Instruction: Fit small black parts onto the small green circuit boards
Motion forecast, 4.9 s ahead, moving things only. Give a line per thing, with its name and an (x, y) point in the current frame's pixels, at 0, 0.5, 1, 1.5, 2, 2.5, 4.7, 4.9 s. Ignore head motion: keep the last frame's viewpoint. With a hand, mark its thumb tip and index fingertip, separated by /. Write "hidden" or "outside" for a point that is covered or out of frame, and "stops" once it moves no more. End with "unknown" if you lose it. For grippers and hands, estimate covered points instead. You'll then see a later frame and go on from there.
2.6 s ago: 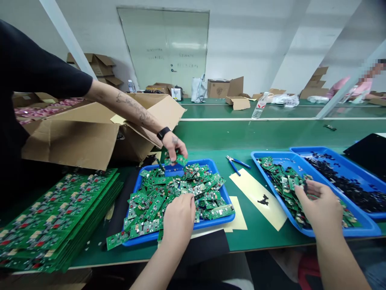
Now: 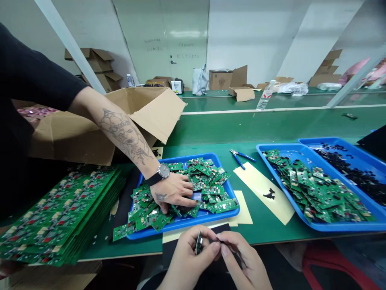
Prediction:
small green circuit board: (198, 242) (205, 249) (201, 244) (198, 252) (209, 246) (213, 249) (214, 240) (215, 242)
thin black foam strip: (229, 250) (231, 251) (233, 252) (244, 238) (223, 225) hidden hidden (223, 255)
left hand: (222, 242)/(218, 243) (226, 257)/(219, 263) (223, 244)/(215, 252) (205, 244)/(205, 240) (213, 238)/(218, 224) (222, 233)/(226, 233) (209, 245)/(213, 214) (203, 243)/(218, 222)
right hand: (224, 246)/(215, 242) (235, 253)/(225, 256) (221, 254)/(218, 259) (242, 240)/(236, 240) (227, 236)/(220, 243) (227, 232)/(220, 240) (220, 256)/(212, 232) (226, 255)/(219, 234)

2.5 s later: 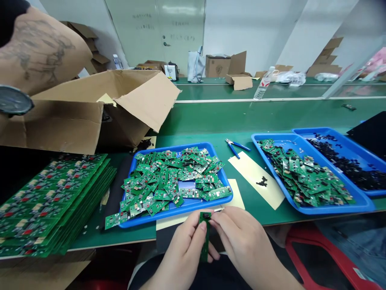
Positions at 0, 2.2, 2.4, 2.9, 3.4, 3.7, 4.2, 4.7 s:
small green circuit board: (204, 235) (206, 227) (206, 229) (207, 232) (206, 231) (202, 230) (203, 226) (203, 233)
left hand: (214, 220)/(218, 220) (200, 232)/(205, 203) (194, 231)/(210, 210) (203, 234)/(210, 214) (215, 245)/(215, 218) (207, 243)/(210, 215) (202, 240)/(203, 217) (202, 246)/(209, 219)
right hand: (219, 219)/(212, 227) (211, 243)/(203, 220) (216, 242)/(211, 222) (216, 240)/(211, 220) (210, 234)/(209, 235) (211, 234)/(208, 237) (206, 248)/(212, 252) (214, 234)/(208, 243)

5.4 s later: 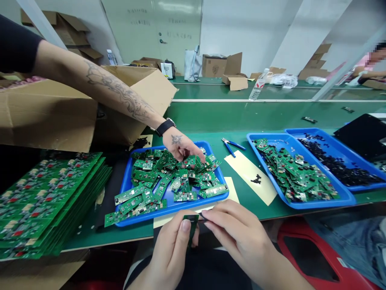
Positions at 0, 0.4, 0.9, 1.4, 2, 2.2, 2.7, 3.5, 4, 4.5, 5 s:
small green circuit board: (191, 228) (201, 230) (207, 221) (209, 227) (209, 230) (212, 233) (207, 225) (211, 216) (208, 240) (214, 216) (212, 223)
thin black foam strip: hidden hidden hidden hidden hidden hidden hidden hidden (255, 178) (240, 199) hidden
left hand: (189, 224)/(199, 237) (203, 225)/(204, 253) (202, 229)/(215, 210) (203, 230)/(211, 207) (209, 239)/(212, 212) (209, 238)/(215, 213) (207, 235)/(209, 204) (205, 225)/(213, 218) (206, 223)/(205, 219) (227, 213)/(229, 213) (228, 209)/(227, 216)
right hand: (214, 221)/(200, 219) (214, 218)/(204, 221) (223, 217)/(211, 201) (216, 236)/(218, 245) (213, 238)/(220, 246) (214, 244)/(222, 248) (209, 230)/(213, 233) (225, 207)/(223, 218) (256, 178)/(254, 181) (250, 207)/(237, 203) (237, 220)/(226, 211)

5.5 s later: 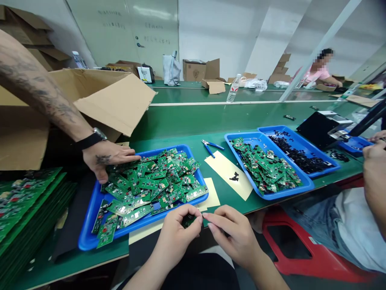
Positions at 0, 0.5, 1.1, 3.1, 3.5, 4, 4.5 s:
small green circuit board: (189, 222) (192, 224) (190, 221) (270, 163) hidden hidden hidden
black foam sheet on yellow backing: (147, 245) (147, 245) (147, 245) (147, 245) (137, 254) (159, 248) (157, 249)
left hand: (201, 217)/(201, 223) (202, 220)/(205, 225) (199, 214)/(200, 207) unknown
right hand: (213, 225)/(202, 217) (213, 216)/(209, 218) (222, 194)/(221, 200) (269, 164)/(267, 165) (172, 231)/(163, 234) (135, 243)/(135, 255) (146, 244)/(140, 253)

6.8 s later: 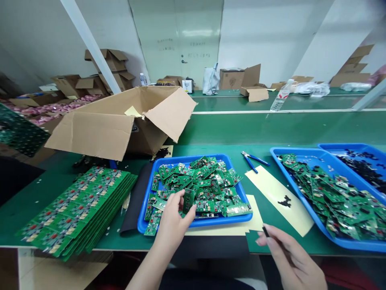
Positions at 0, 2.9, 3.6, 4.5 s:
small green circuit board: (188, 201) (226, 236) (234, 240) (231, 245)
thin black foam strip: hidden (246, 240) (260, 221) (240, 246)
left hand: (192, 204)/(187, 198) (223, 242)/(237, 235) (228, 245)/(236, 225) (222, 242)/(228, 235)

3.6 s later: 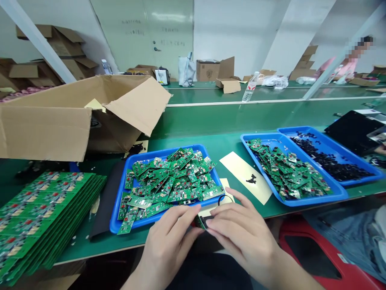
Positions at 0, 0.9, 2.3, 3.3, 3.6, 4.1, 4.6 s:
small green circuit board: (201, 222) (196, 226) (191, 226) (188, 216) (188, 215) (205, 252) (193, 221)
thin black foam strip: (222, 200) (203, 225) (196, 225) (191, 212) (191, 212) (212, 203) (232, 196)
left hand: (196, 228)/(201, 208) (189, 226)/(194, 219) (199, 238)/(192, 215) (185, 217)/(199, 212) (186, 217)/(196, 227) (205, 234)/(199, 264) (190, 230)/(204, 212)
right hand: (215, 227)/(206, 232) (207, 228)/(199, 232) (199, 225)/(196, 229) (196, 216)/(195, 223) (197, 213)/(196, 223) (210, 217)/(202, 228) (291, 191)/(292, 191)

